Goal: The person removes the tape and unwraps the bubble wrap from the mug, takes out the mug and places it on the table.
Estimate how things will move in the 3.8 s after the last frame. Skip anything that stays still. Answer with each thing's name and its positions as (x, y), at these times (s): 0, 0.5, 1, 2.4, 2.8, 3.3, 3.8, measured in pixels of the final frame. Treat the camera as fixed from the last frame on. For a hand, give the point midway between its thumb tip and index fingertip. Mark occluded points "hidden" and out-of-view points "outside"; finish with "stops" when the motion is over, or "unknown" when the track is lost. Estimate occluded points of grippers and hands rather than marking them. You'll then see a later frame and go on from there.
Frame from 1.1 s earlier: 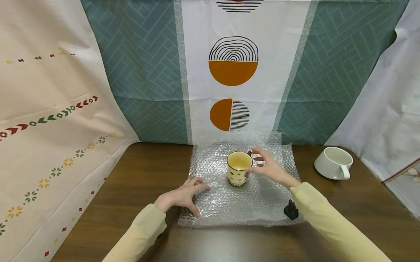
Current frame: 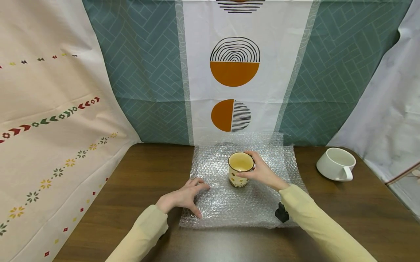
yellow patterned mug: (240, 170) (241, 170) (254, 163) (318, 171) (324, 178) (333, 183) hidden
right hand: (239, 163) (240, 162) (254, 156) (322, 165) (329, 172) (338, 177) unknown

